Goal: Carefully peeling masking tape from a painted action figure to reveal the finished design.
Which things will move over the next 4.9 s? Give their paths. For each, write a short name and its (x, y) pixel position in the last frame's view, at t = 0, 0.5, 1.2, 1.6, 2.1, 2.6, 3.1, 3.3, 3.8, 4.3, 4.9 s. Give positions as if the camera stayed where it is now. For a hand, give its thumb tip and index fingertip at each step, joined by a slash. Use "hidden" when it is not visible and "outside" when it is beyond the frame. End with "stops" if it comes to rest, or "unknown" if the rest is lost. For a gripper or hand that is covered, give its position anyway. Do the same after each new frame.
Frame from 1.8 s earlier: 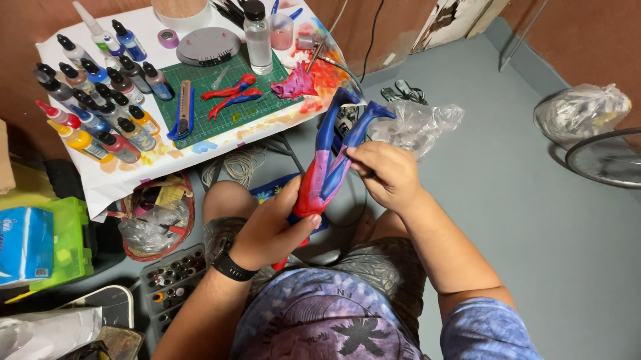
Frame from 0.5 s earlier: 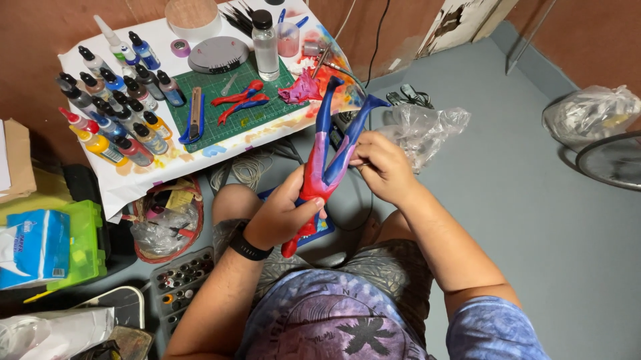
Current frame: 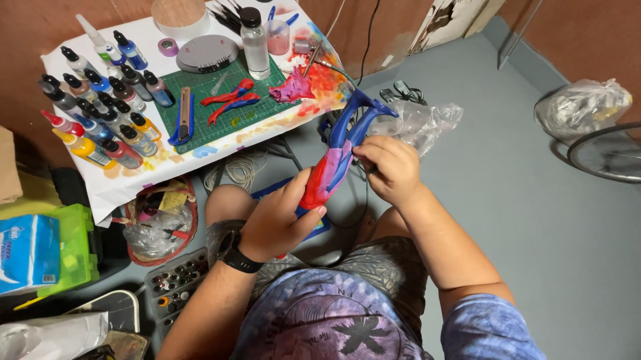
red and blue action figure: (324, 182) (324, 182) (322, 190) (320, 192) (309, 183) (307, 178) (293, 172) (267, 163) (254, 168) (218, 176) (234, 165)
black tweezers: hidden (363, 179) (366, 173) (365, 180) (356, 196) (351, 184) (346, 173) (342, 187) hidden hidden (296, 73)
pink masking tape strip: (345, 153) (346, 156) (342, 173) (339, 177) (332, 179) (334, 171) (319, 177) (315, 191) hidden hidden hidden
left hand: (320, 207)/(313, 165) (325, 211)/(318, 171) (322, 204)/(325, 176) (314, 201)/(327, 181) (310, 194)/(311, 166) (317, 197)/(302, 161) (297, 182)/(282, 153) (269, 170)/(256, 143) (245, 177)/(253, 156) (207, 187)/(220, 168) (226, 178)/(235, 158)
right hand: (357, 152)/(355, 150) (361, 158)/(361, 157) (359, 163)/(358, 167) (355, 173)/(355, 181) (348, 189)/(346, 195) (359, 162)/(355, 150) (325, 179)/(328, 184) (320, 192)/(323, 196) (311, 101)/(312, 89) (297, 94)/(298, 85) (301, 79)/(297, 72)

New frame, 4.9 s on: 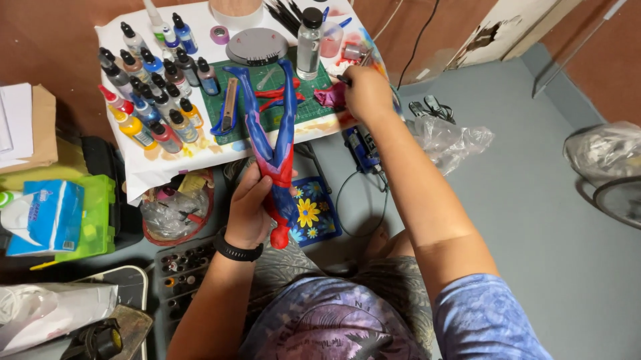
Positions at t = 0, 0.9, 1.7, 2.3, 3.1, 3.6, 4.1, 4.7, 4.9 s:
red and blue action figure: (275, 167) (291, 170) (323, 188) (336, 199) (339, 199) (341, 199) (339, 199) (333, 189) (332, 186)
black tweezers: (344, 80) (364, 90) (381, 171) (387, 186) (386, 190) (386, 190) (388, 188) (379, 195) (381, 195)
left hand: (268, 179)/(277, 160) (275, 178)/(299, 172) (305, 195)/(327, 187) (329, 203)/(339, 203) (331, 202)/(343, 202) (330, 207)/(342, 208) (326, 202)/(342, 202) (317, 194)/(335, 191) (315, 192)/(336, 189)
right hand: (348, 86)/(345, 79) (344, 85)/(346, 86) (363, 154)/(360, 151) (376, 162)/(374, 160) (377, 164)/(377, 155) (376, 164)/(374, 161) (373, 164)/(375, 159) (372, 178)/(365, 180) (372, 179)/(365, 182)

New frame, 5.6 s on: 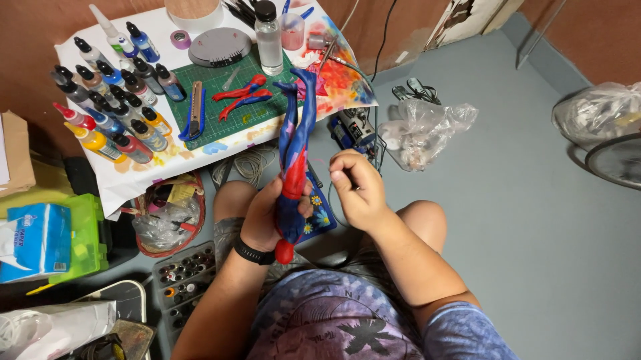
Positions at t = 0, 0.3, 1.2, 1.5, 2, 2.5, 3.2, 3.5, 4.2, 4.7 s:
red and blue action figure: (294, 175) (299, 181) (307, 185) (310, 186) (310, 186) (312, 188) (307, 182) (304, 177) (274, 163) (248, 147)
black tweezers: (354, 184) (379, 169) (349, 187) (351, 191) (347, 192) (351, 192) (345, 208) (338, 214) (342, 109) hidden
left hand: (278, 180)/(298, 177) (287, 186)/(302, 178) (303, 195)/(298, 166) (304, 196)/(298, 168) (306, 194)/(302, 169) (308, 197)/(305, 170) (307, 190)/(303, 166) (304, 185)/(296, 162) (283, 178)/(264, 148) (242, 164)/(257, 142)
right hand: (338, 167)/(335, 170) (361, 153)/(356, 149) (332, 172)/(332, 168) (335, 173)/(334, 170) (336, 172)/(334, 172) (337, 173)/(337, 171) (337, 188)/(336, 189) (330, 196)/(331, 198) (328, 110)/(333, 112) (312, 87)/(320, 84)

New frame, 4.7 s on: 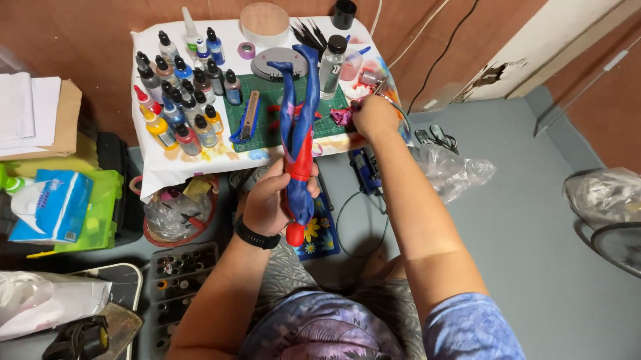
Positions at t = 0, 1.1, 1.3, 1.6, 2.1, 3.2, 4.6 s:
red and blue action figure: (298, 160) (342, 181) (354, 185) (363, 192) stops
black tweezers: hidden (417, 187) (421, 181) (425, 169) (421, 168) (423, 168) (404, 199)
wide pink masking tape piece: hidden (354, 178) (366, 189) (375, 190) stops
left hand: (291, 175)/(307, 157) (324, 193)/(363, 169) (333, 199)/(372, 181) (341, 205)/(375, 198) (346, 208)/(373, 202) (349, 210)/(373, 201) (348, 207)/(365, 199)
right hand: (356, 116)/(362, 115) (461, 157)/(416, 163) (450, 169)/(422, 172) (438, 168)/(422, 164) (434, 164)/(420, 163) (434, 162)/(419, 164) (388, 187)/(387, 179)

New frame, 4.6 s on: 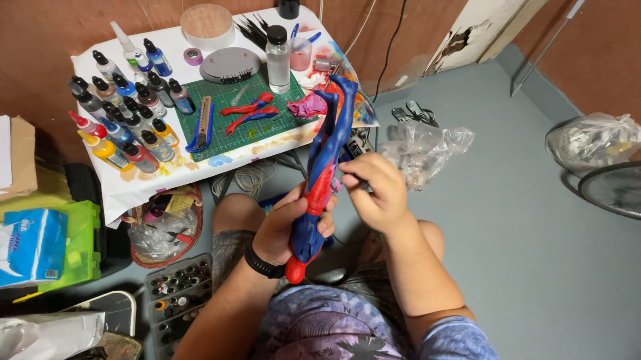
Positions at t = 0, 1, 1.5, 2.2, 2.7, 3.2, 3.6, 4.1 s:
black tweezers: (363, 184) (361, 194) (345, 201) (349, 199) (345, 193) (353, 195) (345, 195) (351, 194)
left hand: (308, 201)/(326, 190) (313, 203)/(331, 189) (316, 201)/(332, 184) (311, 197)/(328, 181) (318, 196)/(331, 185) (317, 196)/(330, 184) (318, 199)/(329, 188) (321, 201)/(333, 188)

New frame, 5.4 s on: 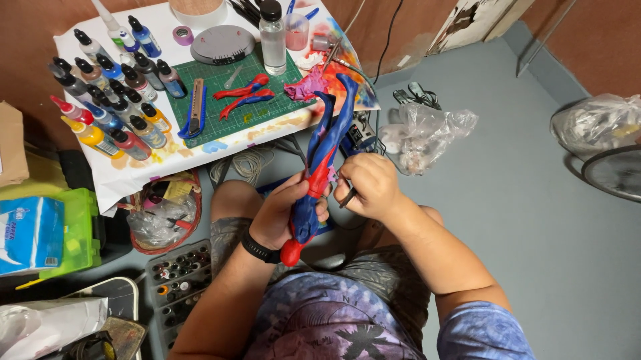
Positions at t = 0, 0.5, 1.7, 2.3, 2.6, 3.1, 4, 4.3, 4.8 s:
red and blue action figure: (319, 173) (316, 172) (320, 181) (302, 173) (306, 172) (308, 165) (312, 170) stops
black tweezers: (348, 196) (350, 194) (364, 181) (377, 173) (358, 176) hidden hidden hidden hidden
wide pink masking tape piece: (333, 176) hidden (330, 176) (315, 159) (321, 170) (325, 167) (328, 156) (329, 153) (332, 151)
left hand: (309, 185)/(326, 175) (308, 183)/(323, 172) (306, 192)/(325, 188) (285, 195)/(322, 173) (303, 197)/(313, 167) (309, 189)/(308, 155) (299, 186)/(316, 168) (298, 187)/(316, 171) (294, 190)/(314, 181)
right hand: (336, 178)/(341, 179) (329, 176)/(329, 165) (343, 169)/(339, 173) (357, 160)/(354, 162) (326, 170)/(326, 166) (315, 170)/(319, 156) (331, 158)/(332, 159) (335, 156)/(337, 155) (346, 150)/(344, 149)

